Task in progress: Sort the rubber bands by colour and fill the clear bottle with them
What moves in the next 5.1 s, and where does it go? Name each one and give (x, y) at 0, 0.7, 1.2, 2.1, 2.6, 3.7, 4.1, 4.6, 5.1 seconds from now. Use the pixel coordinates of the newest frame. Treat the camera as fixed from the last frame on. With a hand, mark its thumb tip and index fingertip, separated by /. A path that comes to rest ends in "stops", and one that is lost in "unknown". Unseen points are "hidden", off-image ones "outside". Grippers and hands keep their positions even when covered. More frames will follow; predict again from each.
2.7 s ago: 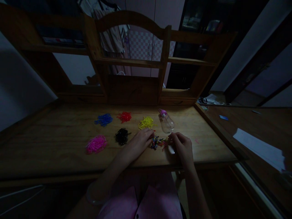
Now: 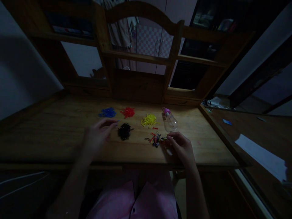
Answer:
pile of mixed-colour rubber bands: (157, 140) (157, 140) (157, 140) (157, 140) (157, 140) (157, 140) (157, 140) (164, 141) (161, 140)
red rubber band: (155, 128) (155, 128) (154, 124) (153, 116) (139, 108) hidden hidden hidden hidden
left hand: (117, 122)/(116, 121) (118, 133)/(120, 133) (150, 155)/(154, 157) (148, 153)/(152, 156) (149, 155)/(151, 159) (158, 142)/(161, 135) (159, 143)/(162, 137) (162, 139)/(162, 139) (155, 134)/(162, 132)
right hand: (169, 137)/(168, 137) (169, 134)/(168, 134) (155, 119)/(153, 116) (156, 119)/(151, 117) (141, 106)/(138, 104) (176, 136)/(172, 134) stops

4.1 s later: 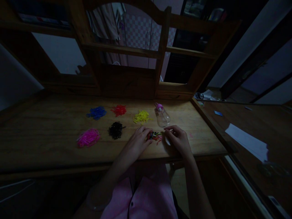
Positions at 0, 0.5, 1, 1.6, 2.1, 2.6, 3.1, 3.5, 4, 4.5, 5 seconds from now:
blue rubber band: hidden hidden hidden (151, 131) (150, 130) (90, 109) hidden hidden hidden hidden hidden
left hand: (152, 140)/(155, 133) (154, 135)/(155, 135) (148, 131)/(154, 129) (151, 131)/(152, 129) (150, 132)/(151, 127) (93, 112)/(94, 108) (134, 130)/(139, 125) (149, 140)/(148, 132) (151, 140)/(156, 134) (150, 136)/(154, 132) (155, 137)/(158, 131)
right hand: (168, 131)/(166, 130) (168, 130)/(167, 131) (168, 130)/(166, 130) (168, 130)/(166, 131) (168, 130)/(166, 131) (168, 130)/(166, 131) (168, 130)/(166, 131) (168, 130)/(166, 131) (168, 130)/(166, 131) (166, 131)/(164, 131) (159, 138)/(158, 136)

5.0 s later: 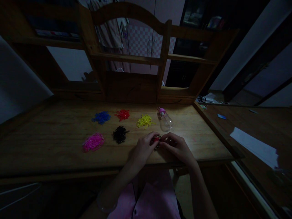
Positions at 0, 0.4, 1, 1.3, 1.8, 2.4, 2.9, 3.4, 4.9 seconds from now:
small bunch of black rubber bands: hidden hidden (161, 140) (161, 140) (161, 140) (161, 139) (162, 137) (161, 138) (123, 134)
left hand: (159, 141)/(161, 136) (161, 144)/(165, 139) (153, 141)/(155, 138) (152, 142)/(154, 141) (156, 148)/(155, 149) (153, 142)/(154, 144) (153, 146)/(153, 146) (150, 141)/(151, 143) (120, 140)/(124, 134)
right hand: (163, 143)/(161, 140) (164, 143)/(162, 142) (164, 141)/(164, 140) (164, 142)/(164, 141) (164, 142)/(163, 141) (165, 141)/(162, 139) (166, 140)/(162, 137) (166, 140)/(162, 137) (158, 135)/(156, 134)

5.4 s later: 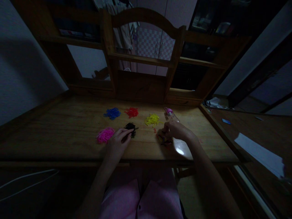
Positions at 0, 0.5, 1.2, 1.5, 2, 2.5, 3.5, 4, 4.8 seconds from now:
black rubber band: hidden (160, 126) (137, 128) hidden hidden hidden hidden hidden hidden
right hand: (166, 133)/(166, 133) (164, 128)/(163, 127) (142, 130)/(139, 130) (163, 124)/(161, 124) (172, 143)/(169, 140) (169, 144)/(164, 140) (170, 139)/(166, 140) (168, 145)/(164, 142) (172, 137)/(167, 135)

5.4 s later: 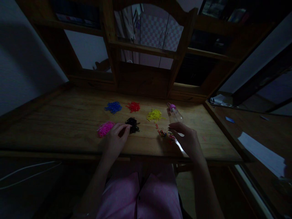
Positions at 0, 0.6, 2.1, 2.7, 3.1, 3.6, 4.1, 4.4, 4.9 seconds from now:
black rubber band: (169, 129) (136, 122) hidden hidden hidden hidden hidden hidden hidden
black rubber band: hidden hidden (181, 124) (180, 124) (180, 124) (180, 124) (180, 124) (179, 124) (173, 127)
left hand: (129, 127)/(131, 127) (127, 126)/(129, 126) (161, 132)/(160, 134) (165, 130)/(168, 131) (163, 131)/(165, 134) (164, 132)/(165, 135) unknown
right hand: (173, 131)/(170, 127) (139, 122)/(137, 122) (181, 127)/(179, 127) (181, 127)/(180, 127) (182, 127)/(180, 127) (181, 127)/(179, 127) (181, 127)/(179, 128) (180, 128)/(178, 128) (173, 131)/(171, 128)

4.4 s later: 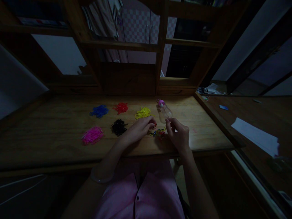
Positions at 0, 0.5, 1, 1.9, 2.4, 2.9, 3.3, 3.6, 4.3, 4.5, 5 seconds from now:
red rubber band: (155, 127) (159, 124) (148, 117) (117, 104) hidden hidden hidden hidden hidden hidden hidden
black rubber band: (167, 119) (160, 123) (160, 121) (161, 120) (159, 123) (150, 125) (119, 128) hidden hidden hidden hidden
left hand: (155, 124)/(157, 126) (159, 123)/(160, 123) (148, 117)/(148, 116) (117, 105)/(118, 103) (159, 129)/(158, 124) (148, 127)/(148, 127) (117, 132)/(118, 130) (114, 132)/(114, 130) (117, 136)/(119, 134) (124, 138)/(125, 140) (156, 136)/(158, 132)
right hand: (167, 123)/(166, 123) (161, 127)/(159, 124) (163, 126)/(160, 125) (164, 124)/(162, 123) (161, 127)/(159, 125) (159, 128)/(159, 122) (164, 124)/(161, 124) (165, 123)/(161, 124) (165, 123)/(161, 124) (165, 123)/(162, 124) (169, 120)/(166, 123)

